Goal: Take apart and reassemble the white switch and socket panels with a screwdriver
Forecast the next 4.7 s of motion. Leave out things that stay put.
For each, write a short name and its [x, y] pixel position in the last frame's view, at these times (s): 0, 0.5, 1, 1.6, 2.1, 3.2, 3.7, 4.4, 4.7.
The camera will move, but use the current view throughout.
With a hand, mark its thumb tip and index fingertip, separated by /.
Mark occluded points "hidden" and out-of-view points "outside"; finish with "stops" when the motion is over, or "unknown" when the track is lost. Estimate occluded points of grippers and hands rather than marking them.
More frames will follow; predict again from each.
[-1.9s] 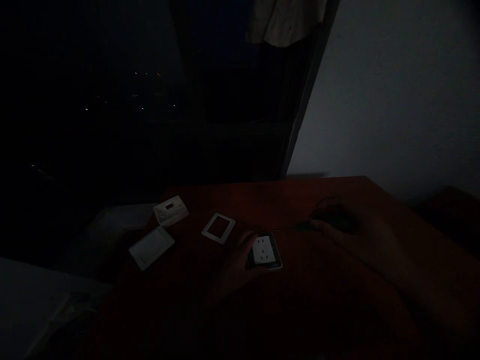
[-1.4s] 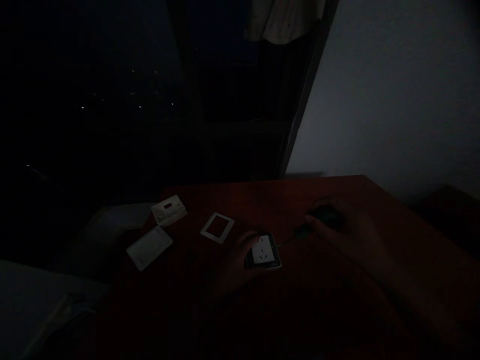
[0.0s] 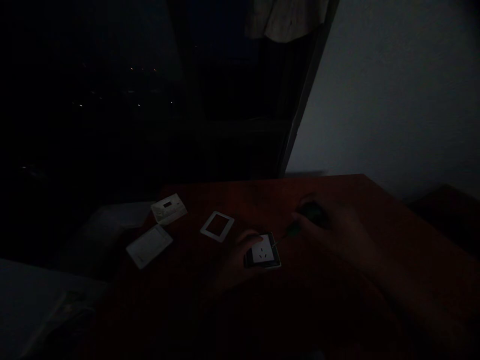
green-handled screwdriver: [297, 226] [291, 226] [286, 226] [283, 225] [283, 226] [282, 225] [284, 225] [282, 224] [280, 223]
right hand: [295, 215]/[298, 209] [292, 219]/[291, 207] [290, 223]/[282, 207] [284, 219]/[276, 203] [285, 221]/[274, 203] [283, 221]/[272, 200] [284, 216]/[281, 202] [283, 214]/[278, 195] [285, 219]/[272, 198]

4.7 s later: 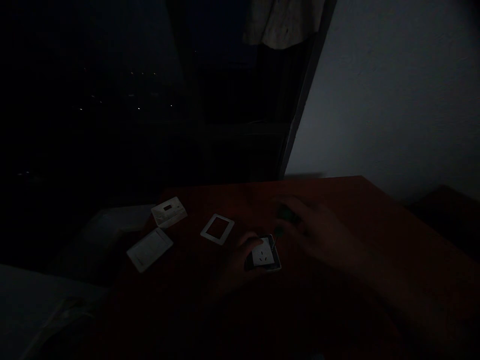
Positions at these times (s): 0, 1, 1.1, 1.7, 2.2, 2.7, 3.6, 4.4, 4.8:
green-handled screwdriver: [281, 225] [281, 227] [281, 226] [283, 225] [282, 226] [283, 226] [284, 226] [304, 227] [306, 253]
left hand: [266, 271]/[267, 243] [267, 272]/[268, 243] [269, 272]/[268, 244] [268, 272]/[267, 243] [268, 272]/[268, 243] [267, 272]/[268, 243] [266, 272]/[267, 243] [243, 258]/[242, 238] unknown
right hand: [285, 221]/[273, 200] [286, 224]/[271, 200] [284, 224]/[271, 202] [283, 219]/[279, 197] [286, 224]/[272, 200] [284, 222]/[278, 206] [286, 223]/[281, 210] [311, 218]/[318, 215] [325, 245]/[318, 245]

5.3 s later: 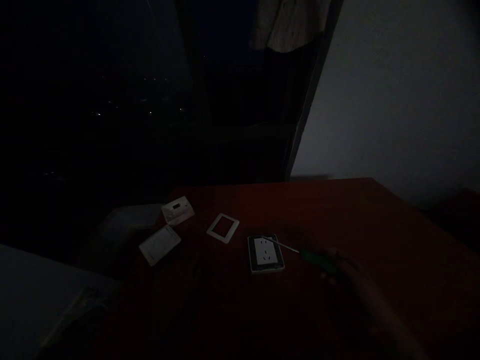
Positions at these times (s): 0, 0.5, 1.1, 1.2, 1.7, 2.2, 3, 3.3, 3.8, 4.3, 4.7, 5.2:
green-handled screwdriver: [312, 257] [307, 259] [307, 261] [307, 261] [308, 262] [307, 261] [306, 245] [293, 233] [284, 233] [281, 233] [276, 232] [259, 226]
right hand: [332, 254]/[324, 255] [326, 254]/[321, 254] [326, 256]/[321, 256] [327, 256]/[321, 256] [327, 257]/[321, 257] [327, 258]/[320, 258] [321, 242]/[320, 237] [300, 225]/[299, 218] [286, 225]/[288, 219] [284, 227]/[285, 220] [275, 228]/[277, 220] [258, 222]/[257, 214]

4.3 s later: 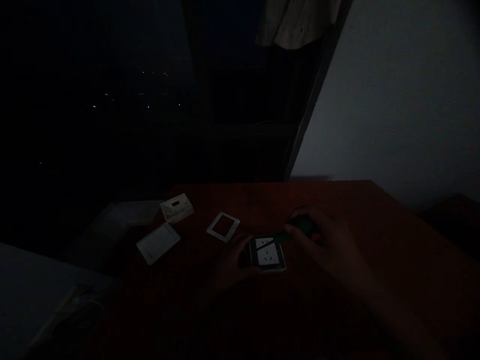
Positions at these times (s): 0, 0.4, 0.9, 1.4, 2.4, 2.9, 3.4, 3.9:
green-handled screwdriver: [286, 234] [280, 233] [263, 226] stops
right hand: [289, 228]/[290, 220] [280, 228]/[281, 220] [262, 222]/[261, 214] [259, 222]/[253, 202] [258, 216]/[260, 206] [261, 218]/[250, 196] [259, 222]/[248, 200] [260, 220]/[249, 202]

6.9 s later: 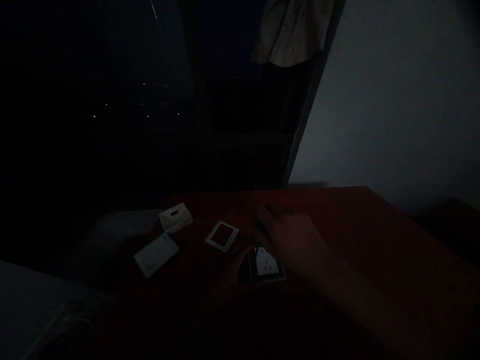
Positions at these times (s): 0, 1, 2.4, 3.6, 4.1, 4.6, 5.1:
green-handled screwdriver: [258, 233] [257, 236] [257, 237] [285, 229] [292, 262] [303, 264] [305, 263]
white square socket cover frame: [222, 236] [222, 236] [222, 236] [222, 236] [228, 235] [255, 235] [278, 253]
left hand: [263, 285]/[258, 245] [263, 284]/[258, 244] [262, 284]/[257, 246] [253, 275]/[247, 241] [226, 249]/[230, 240] [246, 261]/[253, 249] [262, 279]/[273, 270]
right hand: [255, 228]/[250, 208] [257, 236]/[249, 226] [256, 239]/[247, 225] [288, 216]/[294, 216] [304, 265]/[292, 258] [292, 265]/[290, 274] [293, 263]/[295, 278]

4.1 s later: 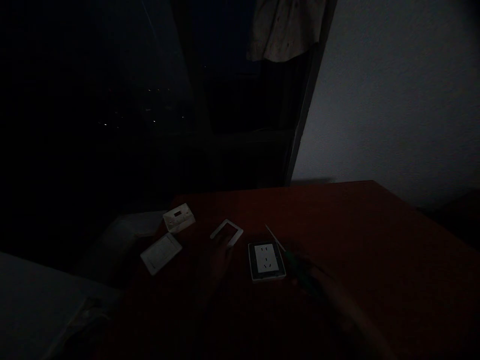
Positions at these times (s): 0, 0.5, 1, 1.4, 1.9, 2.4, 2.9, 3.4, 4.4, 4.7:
green-handled screwdriver: [293, 260] [303, 261] [305, 261] [309, 263] [307, 263] [300, 245] [297, 252] [295, 254] [291, 260] [290, 259]
white square socket cover frame: [227, 234] [250, 234] [270, 250] [272, 251] [271, 253] [269, 260] stops
left hand: [228, 248]/[232, 238] [246, 259]/[254, 248] [262, 277]/[273, 267] [248, 254]/[249, 239] [253, 258]/[254, 256] [253, 259]/[253, 258] [255, 260]/[254, 265] [254, 261]/[251, 260] [267, 280]/[260, 241] [263, 282]/[256, 241]
right hand: [304, 263]/[293, 256] [291, 263]/[291, 272] [292, 260]/[295, 276] [297, 264]/[298, 277] [294, 261]/[296, 277] [289, 244]/[290, 257] [285, 252]/[285, 262] [284, 255]/[285, 261] [280, 262]/[278, 257] [281, 261]/[279, 261]

